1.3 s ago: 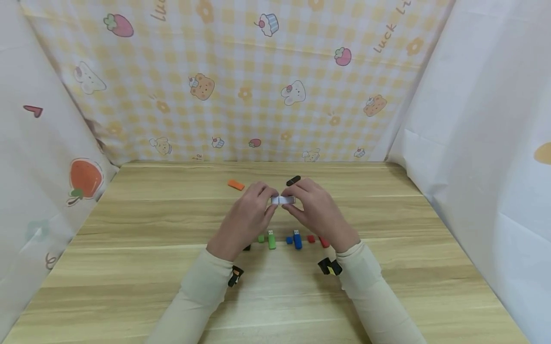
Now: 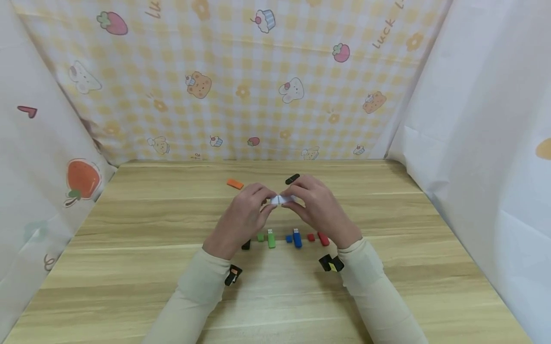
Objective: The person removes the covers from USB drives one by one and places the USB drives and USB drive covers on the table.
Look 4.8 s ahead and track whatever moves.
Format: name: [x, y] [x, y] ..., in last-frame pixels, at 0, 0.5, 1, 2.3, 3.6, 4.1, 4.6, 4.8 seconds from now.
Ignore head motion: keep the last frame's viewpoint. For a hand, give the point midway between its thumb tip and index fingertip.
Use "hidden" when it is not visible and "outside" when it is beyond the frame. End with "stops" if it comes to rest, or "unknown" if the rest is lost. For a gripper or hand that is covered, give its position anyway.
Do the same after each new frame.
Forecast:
white USB drive: [286, 200] [287, 199] [286, 198] [328, 185] [298, 197] [291, 208] [292, 212] [293, 213]
white USB drive cap: [275, 200] [275, 199] [275, 198] [219, 179] [248, 188] [251, 190] [253, 191] [257, 193]
left hand: [273, 204] [272, 203] [271, 202] [221, 181] [246, 192] [250, 194] [252, 196] [256, 198]
right hand: [280, 204] [280, 203] [280, 202] [318, 187] [294, 204] [290, 214] stops

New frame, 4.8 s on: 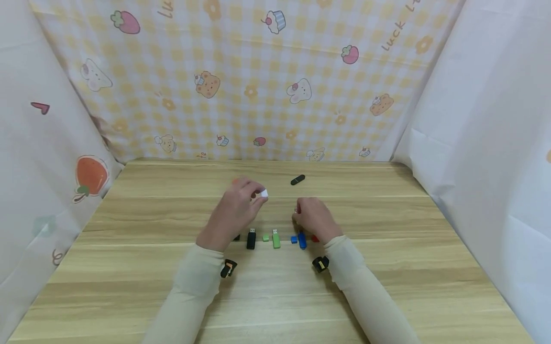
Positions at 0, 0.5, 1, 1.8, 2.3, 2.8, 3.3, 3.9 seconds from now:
white USB drive cap: [264, 193] [282, 206] [290, 209] hidden hidden hidden [292, 214] [292, 214]
left hand: [263, 198] [281, 210] [287, 212] [288, 214] [288, 214] [288, 216] [281, 205] [284, 186]
right hand: [295, 217] [304, 201] [309, 195] [312, 195] [312, 195] stops

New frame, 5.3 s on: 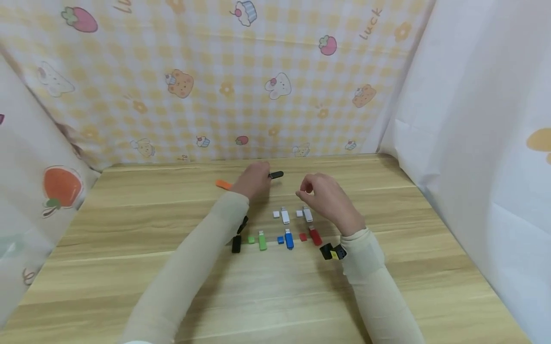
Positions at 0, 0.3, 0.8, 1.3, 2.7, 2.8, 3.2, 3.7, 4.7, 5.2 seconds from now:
rounded black USB drive: [278, 174] [278, 172] [276, 178] [273, 189] [280, 189] [281, 186] [280, 187] [279, 185] [262, 201] hidden
rounded black USB drive cap: [270, 176] [269, 174] [263, 179] [259, 191] [228, 191] [226, 189] [230, 191] [233, 193] stops
left hand: [265, 179] [266, 177] [262, 182] [258, 194] [233, 194] [231, 192] [234, 194] [237, 195] stops
right hand: [297, 195] [294, 195] [285, 183] [267, 193] [274, 193] [277, 191] [275, 191] [276, 187] [258, 208] [254, 216]

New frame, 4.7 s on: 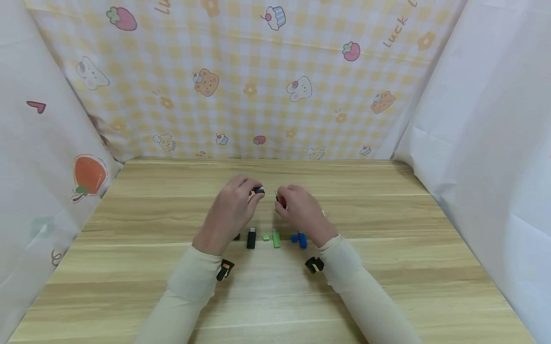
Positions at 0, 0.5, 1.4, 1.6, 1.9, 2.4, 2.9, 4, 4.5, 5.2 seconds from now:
rounded black USB drive: [281, 200] hidden hidden [273, 221] stops
rounded black USB drive cap: [259, 190] [261, 192] [260, 191] [259, 192] [259, 192] [261, 198] [262, 205] hidden hidden [266, 214]
left hand: [259, 192] [260, 194] [260, 195] [259, 195] [259, 195] [260, 201] [261, 211] [261, 214] [260, 215] [247, 186]
right hand: [276, 206] [271, 214] [269, 219] [269, 213] [274, 195] [289, 188] stops

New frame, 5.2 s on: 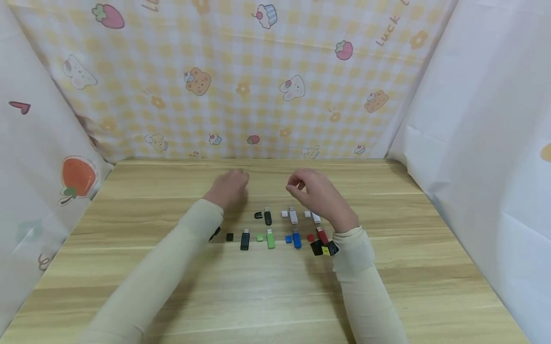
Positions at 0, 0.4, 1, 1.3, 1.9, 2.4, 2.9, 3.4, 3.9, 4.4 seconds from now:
orange USB drive: hidden hidden hidden hidden hidden hidden [270, 176] [278, 181] [278, 183] [278, 187]
left hand: [240, 187] [237, 184] [236, 188] [237, 188] [236, 186] [249, 178] [266, 180] [276, 184] [274, 184] [265, 188]
right hand: [284, 189] [286, 189] [284, 190] [284, 190] [285, 190] [283, 191] [284, 187] [277, 182] [273, 187] [272, 190]

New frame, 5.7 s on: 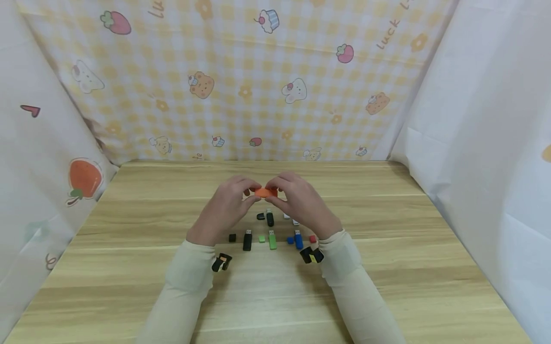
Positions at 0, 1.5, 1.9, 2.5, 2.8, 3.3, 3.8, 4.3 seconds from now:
orange USB drive: [269, 192] [269, 193] [281, 188] [297, 181] [290, 183] [270, 192] [249, 205] hidden
orange USB drive cap: [258, 193] [259, 194] [244, 188] [222, 180] [226, 181] [231, 182] stops

